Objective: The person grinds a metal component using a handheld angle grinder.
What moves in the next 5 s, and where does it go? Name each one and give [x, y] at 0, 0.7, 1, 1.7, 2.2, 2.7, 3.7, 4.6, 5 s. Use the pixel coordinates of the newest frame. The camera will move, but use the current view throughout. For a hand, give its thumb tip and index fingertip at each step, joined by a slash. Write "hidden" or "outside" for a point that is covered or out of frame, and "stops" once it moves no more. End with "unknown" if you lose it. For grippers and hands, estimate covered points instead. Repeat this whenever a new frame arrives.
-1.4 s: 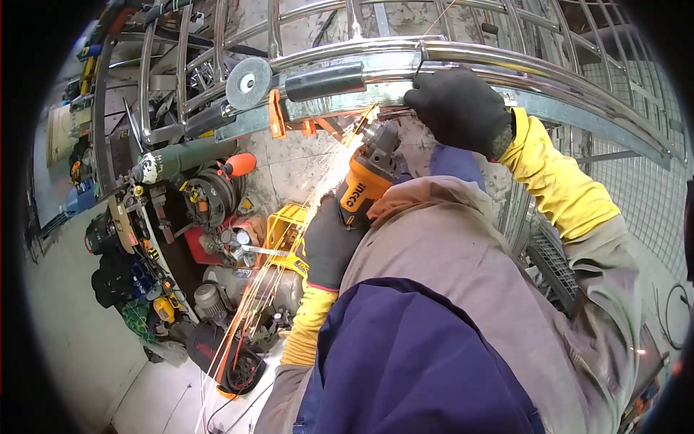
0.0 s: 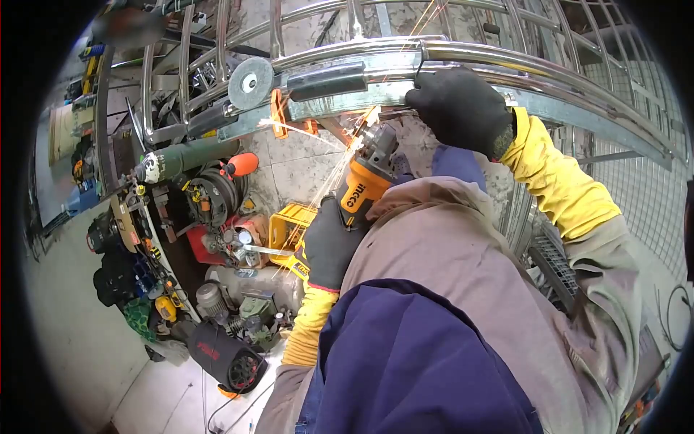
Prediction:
orange angle grinder: [368, 176] [360, 179] [359, 179] [361, 177] [364, 178] [365, 179] [367, 179] [344, 189] [347, 188]
metal locking pliers: [398, 114] [399, 116] [398, 117] [399, 117] [399, 116] [400, 119] [402, 119] [436, 138] [450, 136]
left hand: [365, 213]/[339, 210] [353, 219]/[329, 215] [352, 217]/[329, 214] [353, 215]/[329, 212] [351, 215]/[330, 212] [354, 215]/[331, 212] [353, 216]/[332, 212] [344, 229]/[325, 227] [348, 227]/[329, 227]
right hand: [428, 107]/[422, 104] [430, 110]/[425, 107] [429, 108]/[428, 105] [428, 107]/[426, 106] [427, 107]/[430, 107] [427, 109]/[428, 108] [429, 111]/[429, 109] [441, 149]/[431, 120] [449, 172]/[447, 138]

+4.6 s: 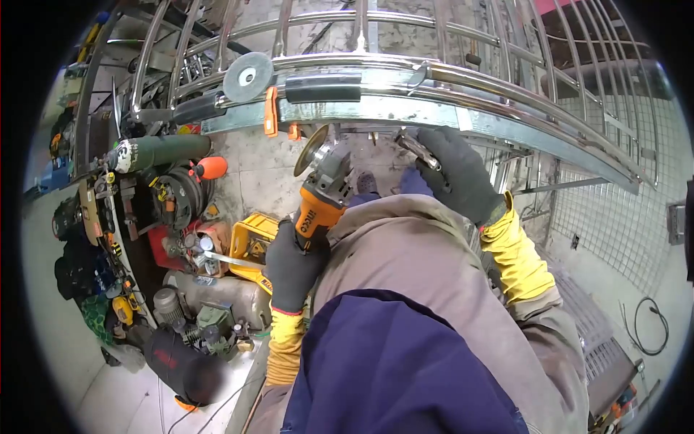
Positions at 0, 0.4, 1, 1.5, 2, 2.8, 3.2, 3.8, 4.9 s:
metal locking pliers: [421, 153] [432, 153] [448, 153] [458, 165] [454, 157] [441, 169] [444, 171] [448, 184] [444, 157]
right hand: [425, 164]/[419, 136] [429, 186]/[429, 154] [429, 177]/[443, 140] [444, 168]/[468, 154] [457, 167]/[469, 155] [435, 175]/[431, 135] [438, 185]/[436, 142] [447, 174]/[440, 145] [471, 171]/[468, 156]

